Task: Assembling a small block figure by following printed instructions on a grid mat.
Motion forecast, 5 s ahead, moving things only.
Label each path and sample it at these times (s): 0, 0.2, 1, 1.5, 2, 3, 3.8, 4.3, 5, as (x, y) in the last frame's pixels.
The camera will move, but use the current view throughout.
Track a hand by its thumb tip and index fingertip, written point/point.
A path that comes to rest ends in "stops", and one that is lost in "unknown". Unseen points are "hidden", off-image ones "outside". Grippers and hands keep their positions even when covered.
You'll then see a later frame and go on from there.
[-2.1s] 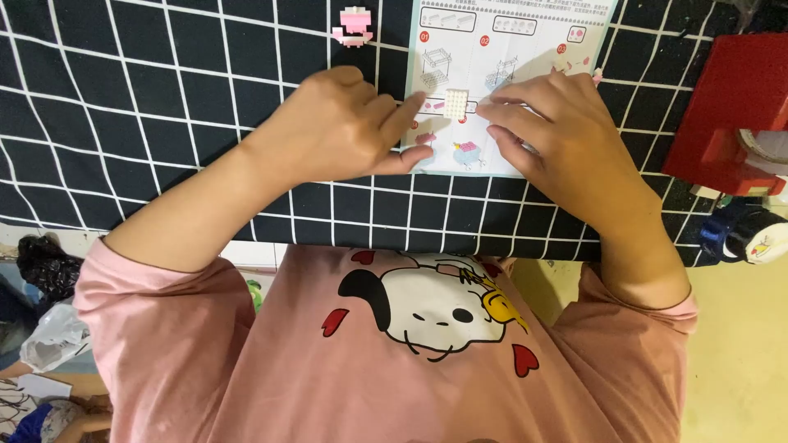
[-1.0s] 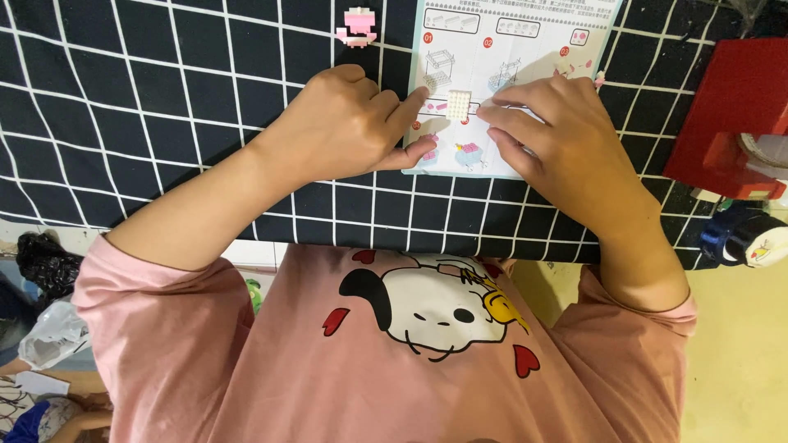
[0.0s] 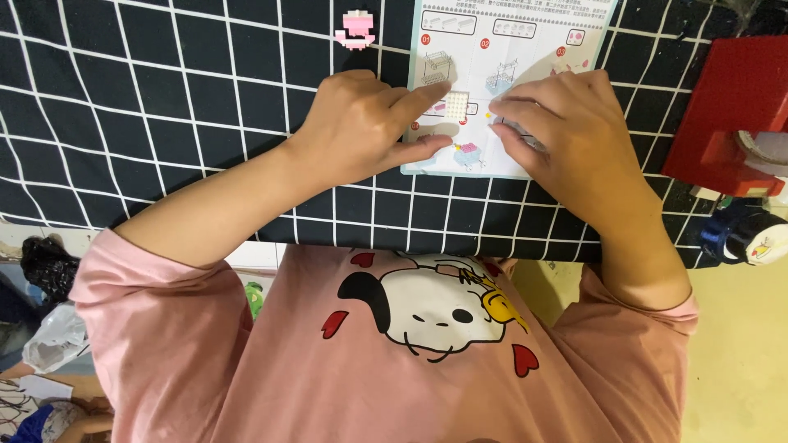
tiny white block: hidden (495, 119) (477, 124) (457, 118) hidden hidden hidden hidden hidden
left hand: (449, 141)/(438, 86) (453, 138)/(446, 86) (445, 132)/(444, 80) (447, 125)/(449, 82) (436, 124)/(447, 87) (433, 113)/(451, 88) (438, 124)/(450, 89) (442, 115)/(445, 89) (437, 102)/(446, 70)
right hand: (495, 123)/(496, 108) (505, 113)/(500, 107) (483, 128)/(490, 128) (462, 111)/(469, 112) (455, 112)/(463, 117) (454, 108)/(468, 121) (459, 128)/(472, 92) (466, 113)/(468, 94) (464, 117)/(466, 113)

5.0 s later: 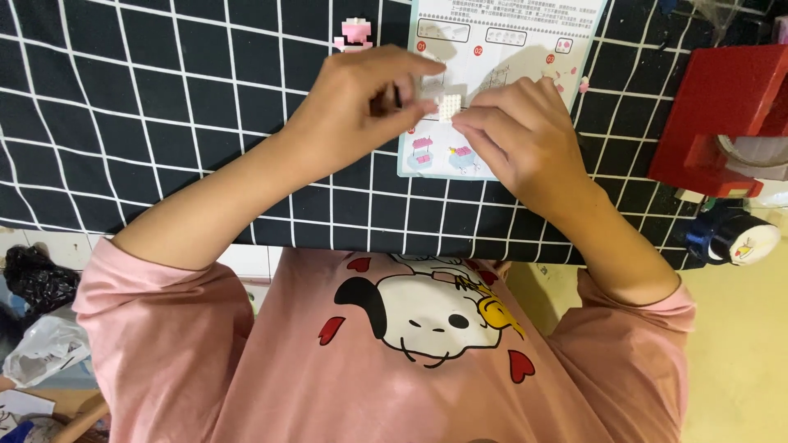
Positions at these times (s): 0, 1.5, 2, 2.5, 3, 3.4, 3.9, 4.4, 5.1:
white studded block plate: (449, 107) (478, 271) (479, 260) (431, 225) (428, 212) (437, 224) (440, 243) (447, 244) (458, 189)
left hand: (434, 108)/(442, 77) (470, 286)/(473, 282) (452, 283)/(469, 279) (425, 238)/(421, 228) (426, 220)/(426, 182) (436, 232)/(439, 171) (435, 235)/(454, 166) (443, 243)/(466, 165) (460, 193)/(457, 128)
right hand: (459, 122)/(462, 119) (475, 266)/(479, 262) (478, 251)/(471, 252) (469, 242)/(476, 243) (474, 223)/(482, 226) (475, 220)/(464, 226) (438, 260)/(434, 218) (445, 248)/(446, 226) (458, 197)/(458, 173)

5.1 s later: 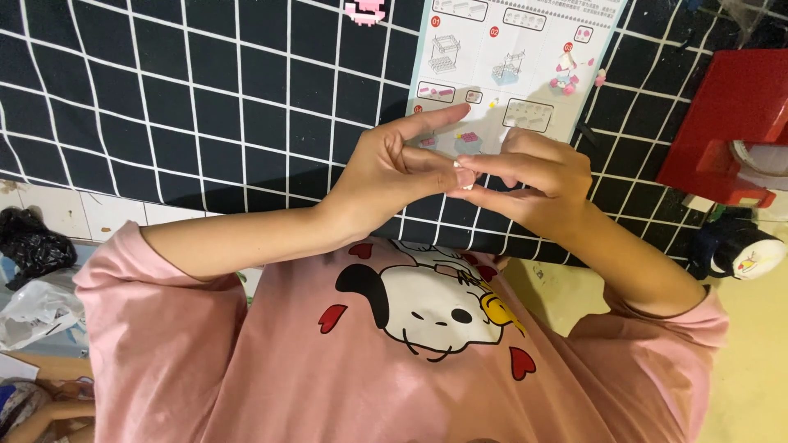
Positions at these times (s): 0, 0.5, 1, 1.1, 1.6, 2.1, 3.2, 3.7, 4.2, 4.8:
white studded block plate: (463, 176) (486, 147) (482, 153) (503, 149) (515, 145) (518, 144) (491, 136) (461, 160) (459, 173) (446, 214)
left hand: (464, 179)/(466, 113) (476, 139)/(491, 83) (462, 148)/(479, 97) (464, 180)/(490, 133) (465, 211)/(485, 204) (428, 84)/(399, 65) (458, 130)/(451, 117) (464, 167)/(451, 126) (460, 184)/(465, 116) (442, 226)/(475, 146)
right hand: (462, 185)/(464, 159) (471, 165)/(495, 129) (470, 169)/(490, 134) (493, 170)/(514, 133) (502, 162)/(526, 128) (506, 160)/(530, 126) (474, 145)/(503, 120) (455, 168)/(473, 154) (451, 218)/(462, 159) (451, 234)/(441, 204)

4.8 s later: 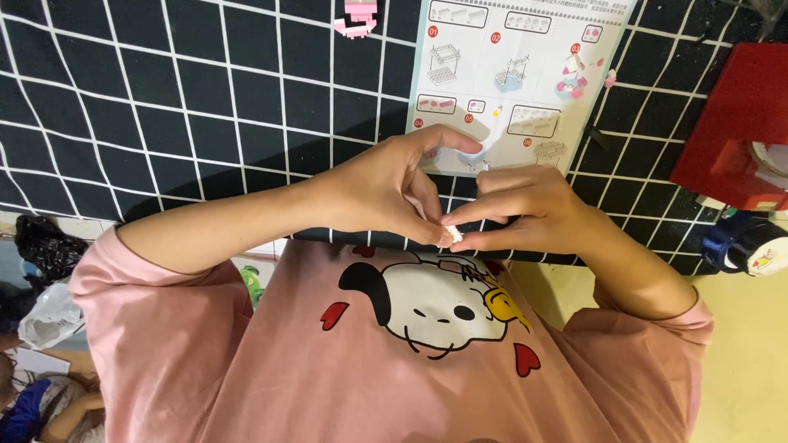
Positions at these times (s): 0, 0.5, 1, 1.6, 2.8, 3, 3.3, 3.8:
white studded block plate: (452, 233) (455, 223) (465, 181) (472, 181) (459, 191) (413, 83) (398, 45) (399, 44)
tiny white block: hidden hidden hidden hidden hidden (564, 116) (550, 111) (546, 119)
left hand: (448, 249)/(480, 161) (454, 236)/(478, 146) (463, 193)/(467, 108) (458, 191)/(486, 130) (455, 199)/(471, 136) (417, 96)/(399, 90) (399, 50)/(369, 42) (401, 51)/(382, 38)
right hand: (457, 250)/(446, 222) (459, 232)/(454, 209) (460, 192)/(481, 169) (477, 194)/(492, 164) (483, 199)/(486, 159) (569, 125)/(528, 87) (554, 119)/(535, 76) (533, 128)/(556, 117)

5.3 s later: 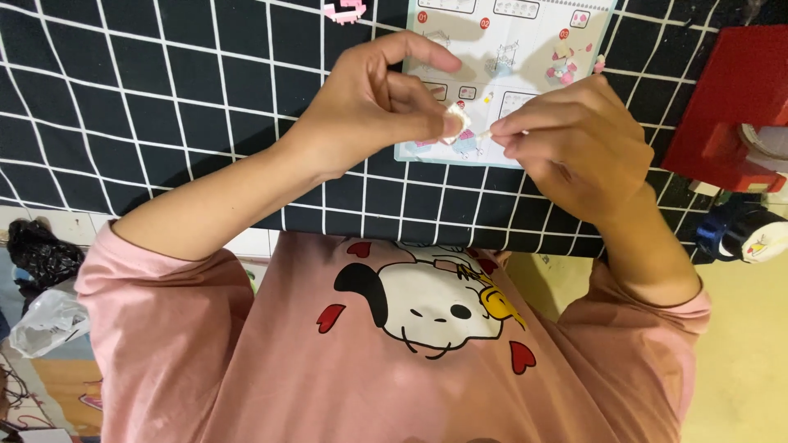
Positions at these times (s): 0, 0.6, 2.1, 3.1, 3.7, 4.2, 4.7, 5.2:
white studded block plate: (454, 123) (457, 133) (451, 205) (451, 217) (453, 207) (454, 206) (448, 66) (458, 67)
tiny white block: (488, 133) hidden (466, 200) (464, 213) (467, 208) (467, 206) hidden hidden
left hand: (457, 131)/(457, 77) (459, 144)/(465, 88) (448, 214)/(457, 192) (452, 224)/(445, 204) (453, 217)/(443, 184) (456, 211)/(460, 167) (447, 75)/(443, 15) (456, 76)/(438, 34)
right hand: (525, 128)/(512, 158) (495, 154)/(487, 158) (470, 208)/(471, 200) (468, 217)/(468, 211) (470, 210)/(477, 202) (465, 204)/(471, 201) (519, 127)/(510, 111) (501, 100)/(496, 99)

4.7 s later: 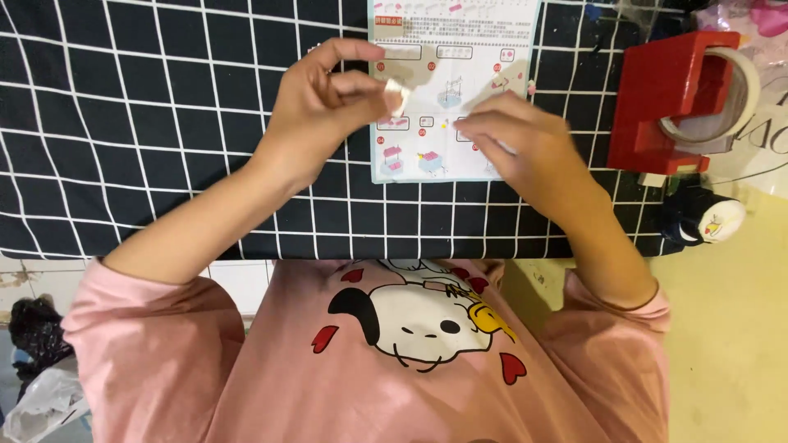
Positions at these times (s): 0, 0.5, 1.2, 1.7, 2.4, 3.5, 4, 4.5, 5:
white studded block plate: (396, 97) (405, 98) (408, 120) (411, 124) (414, 130) (414, 116) (411, 93) (409, 101) (395, 87)
tiny yellow block: (445, 124) (447, 125) (452, 126) (437, 128) (437, 131) (434, 116) (428, 93) (424, 100) (406, 76)
left hand: (396, 104)/(386, 61) (404, 104)/(386, 75) (411, 130)/(389, 102) (413, 136)/(392, 115) (415, 139)/(389, 131) (413, 120)/(389, 124) (406, 99)/(381, 90) (414, 112)/(401, 77) (396, 92)/(396, 61)
right hand: (467, 142)/(457, 130) (448, 122)/(444, 122) (452, 128)/(452, 126) (442, 132)/(440, 129) (439, 132)/(438, 132) (437, 119)/(431, 115) (430, 99)/(423, 91) (427, 102)/(425, 97) (420, 161)/(414, 158)

